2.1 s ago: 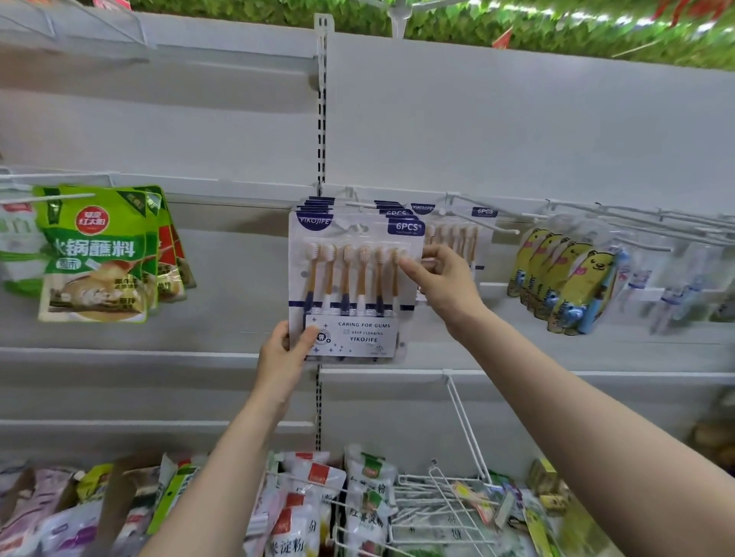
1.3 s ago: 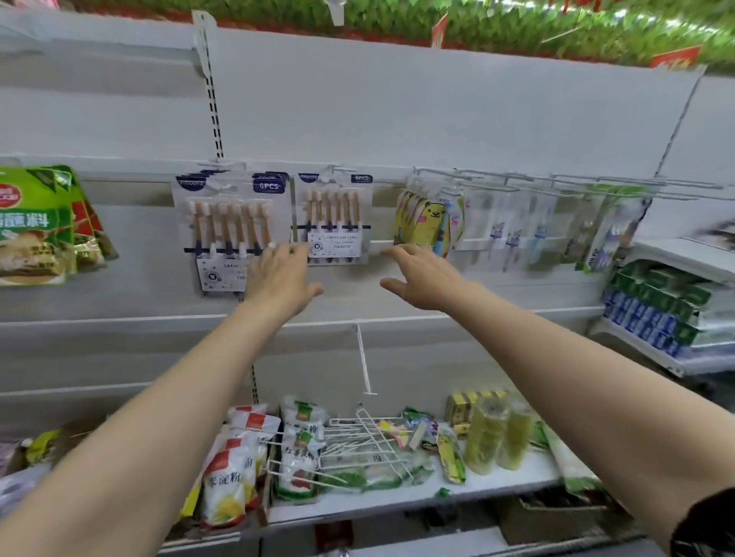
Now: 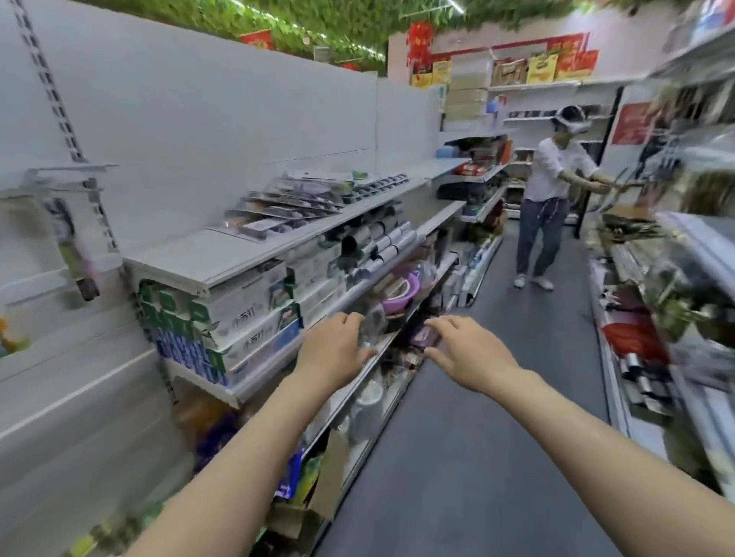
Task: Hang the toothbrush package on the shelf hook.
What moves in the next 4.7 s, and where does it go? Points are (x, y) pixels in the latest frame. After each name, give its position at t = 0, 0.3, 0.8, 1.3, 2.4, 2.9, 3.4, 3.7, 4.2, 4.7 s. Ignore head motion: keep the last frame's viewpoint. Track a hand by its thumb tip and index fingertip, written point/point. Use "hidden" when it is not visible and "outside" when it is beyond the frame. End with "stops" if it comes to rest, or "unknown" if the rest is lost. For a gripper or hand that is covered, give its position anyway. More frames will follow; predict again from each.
white six-pack of toothbrushes: hidden hidden hidden (410, 163) (387, 170) (402, 155) (412, 152) (419, 152) (425, 152) (427, 151)
left hand: (377, 348)/(361, 320) (424, 307)/(413, 288) (450, 239)/(441, 227) (426, 193)/(417, 182) (399, 174)/(384, 172) (408, 175)/(393, 181) (403, 174)/(386, 176) (413, 172)/(400, 177) (417, 172)/(393, 176) (422, 175)/(397, 170)
right hand: (425, 346)/(425, 317) (457, 300)/(457, 282) (466, 226)/(465, 218) (434, 186)/(431, 179) (397, 163)/(391, 161) (409, 157)/(405, 159) (418, 156)/(416, 156) (424, 156)/(423, 156) (428, 158)/(429, 156) (432, 160)/(432, 157)

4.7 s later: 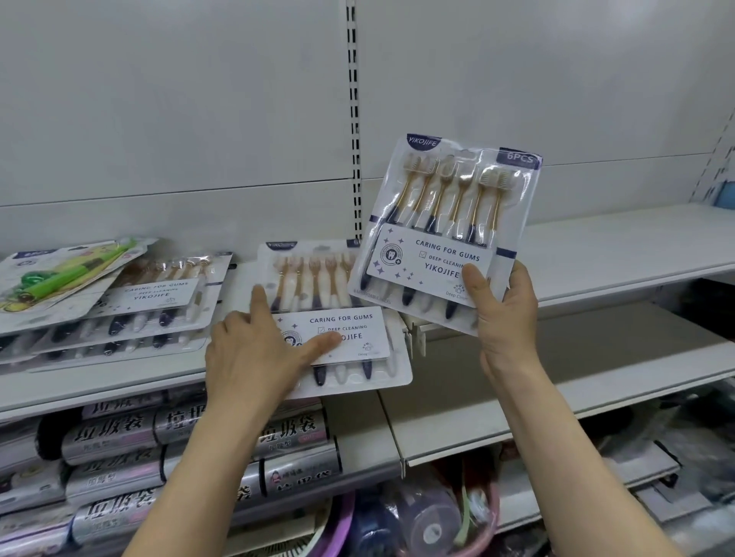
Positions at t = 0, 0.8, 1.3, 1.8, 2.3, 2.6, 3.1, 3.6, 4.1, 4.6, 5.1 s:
white six-pack of toothbrushes: (446, 233) (273, 291) outside hidden hidden hidden hidden hidden hidden hidden hidden
white six-pack of toothbrushes: (328, 317) outside hidden hidden hidden hidden hidden hidden hidden hidden hidden
left hand: (341, 331)/(255, 285) outside unknown
right hand: (464, 268)/(479, 256) (323, 321)/(328, 318) outside unknown

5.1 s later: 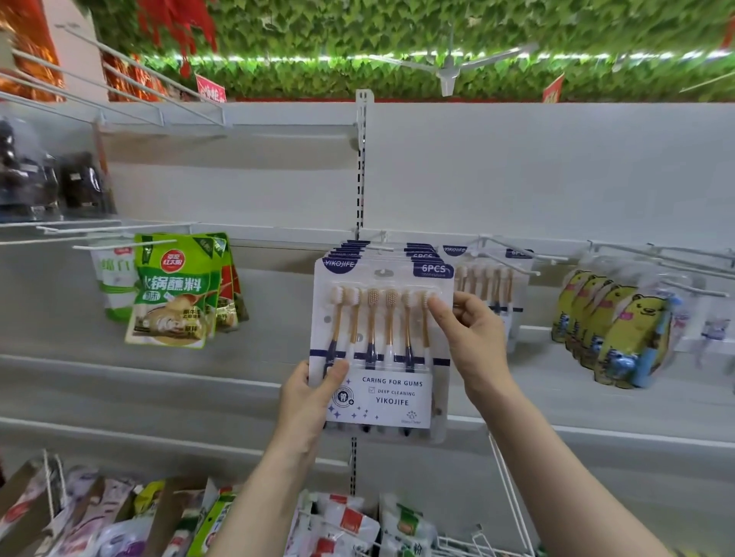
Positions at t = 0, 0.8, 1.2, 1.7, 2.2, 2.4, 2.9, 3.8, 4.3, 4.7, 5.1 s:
white six-pack of toothbrushes: (379, 345) (387, 331) (392, 324) (363, 310) (363, 310) hidden hidden hidden hidden hidden hidden
left hand: (348, 364)/(342, 366) (346, 355)/(340, 356) (350, 378)/(338, 378) (535, 456)/(493, 393) outside outside unknown
right hand: (431, 298)/(435, 294) (425, 300)/(435, 298) (431, 317)/(444, 313) (628, 433)/(624, 389) outside unknown

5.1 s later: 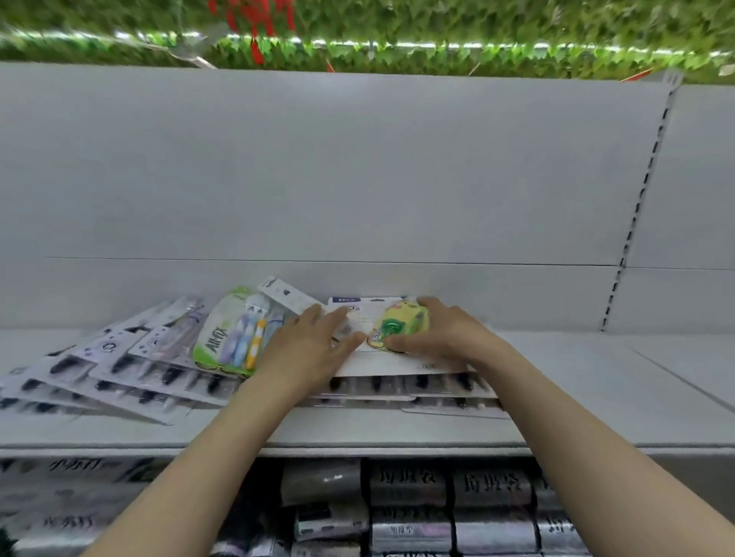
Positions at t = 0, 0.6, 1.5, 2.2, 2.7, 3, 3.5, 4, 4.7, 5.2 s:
yellow bear pack with green toothbrush: (400, 323) (429, 300) (350, 289) (348, 286) (354, 283) (369, 283) (254, 330) outside outside outside
green three-pack of toothbrushes: (235, 333) (235, 333) (242, 313) (238, 310) (243, 256) (243, 289) (73, 404) hidden hidden outside
left hand: (362, 333)/(347, 306) (378, 333)/(368, 332) (267, 320)/(206, 303) (260, 320)/(194, 272) (254, 289)/(238, 298) (250, 309)/(245, 307) (92, 420)/(85, 413) unknown
right hand: (380, 341)/(416, 302) (449, 308)/(451, 280) (366, 304)/(383, 261) (361, 301)/(379, 260) (372, 301)/(391, 260) (394, 299)/(406, 273) (269, 357)/(319, 307) outside outside outside

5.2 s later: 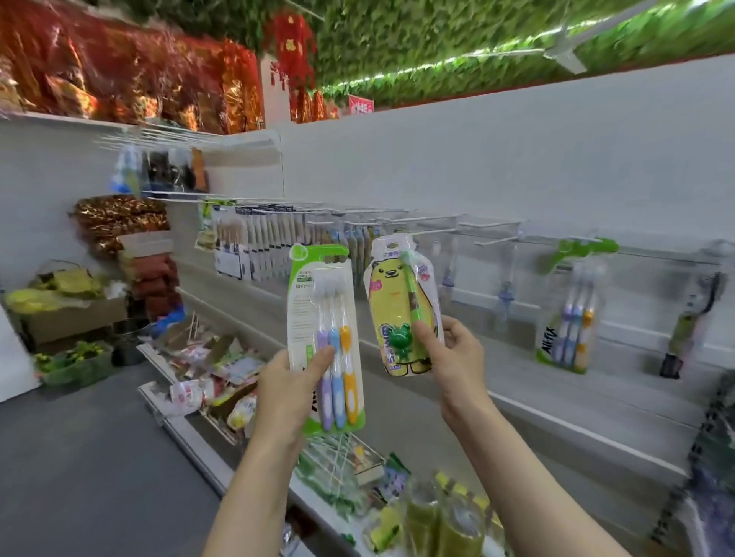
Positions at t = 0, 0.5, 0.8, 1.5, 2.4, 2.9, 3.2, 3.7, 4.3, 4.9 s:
yellow bear pack with green toothbrush: (403, 307) (336, 281) (330, 281) (345, 271) (372, 266) (386, 265) stops
green three-pack of toothbrushes: (325, 339) (252, 271) (238, 270) (253, 257) (276, 259) (278, 261) (280, 269) (309, 296) (489, 347) (534, 318)
left hand: (329, 349)/(328, 342) (271, 284)/(275, 284) (258, 282)/(263, 282) (283, 277)/(288, 274) (300, 277)/(308, 274) (303, 277)/(311, 274) (310, 291)/(317, 288) (350, 328)/(357, 326) (502, 412)/(504, 400) (532, 370)/(533, 363)
right hand: (416, 324)/(420, 320) (333, 294)/(342, 293) (322, 295)/(333, 293) (337, 281)/(345, 280) (363, 278)/(370, 278) (378, 274)/(388, 281) (350, 264)/(356, 268) (371, 289)/(379, 295) (551, 321)/(553, 325) (586, 292)/(590, 302)

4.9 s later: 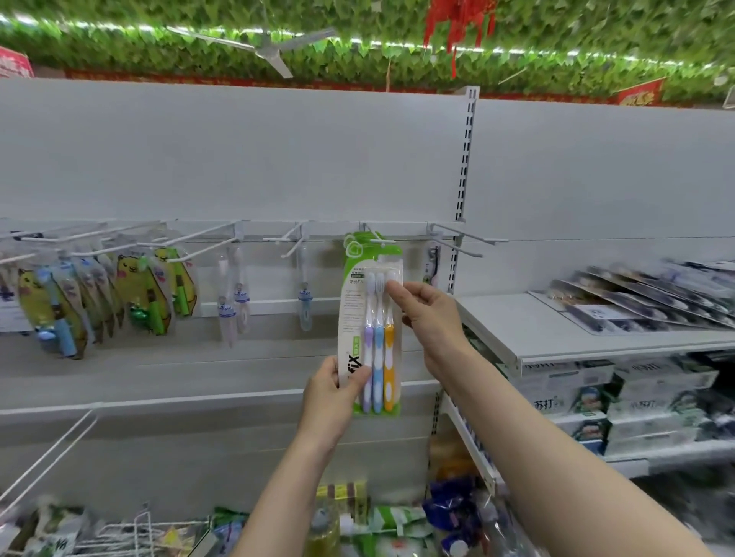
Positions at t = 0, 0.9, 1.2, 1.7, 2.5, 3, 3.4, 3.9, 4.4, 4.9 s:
green three-pack of toothbrushes: (370, 324) (356, 291) (366, 293) (419, 314) hidden hidden hidden hidden hidden hidden
left hand: (364, 364)/(362, 358) (361, 334)/(354, 331) (367, 339)/(345, 332) (582, 379)/(557, 327) outside outside outside outside outside outside
right hand: (389, 285)/(390, 291) (377, 276)/(380, 276) (403, 296)/(408, 296) (660, 355)/(649, 321) outside outside outside outside outside outside

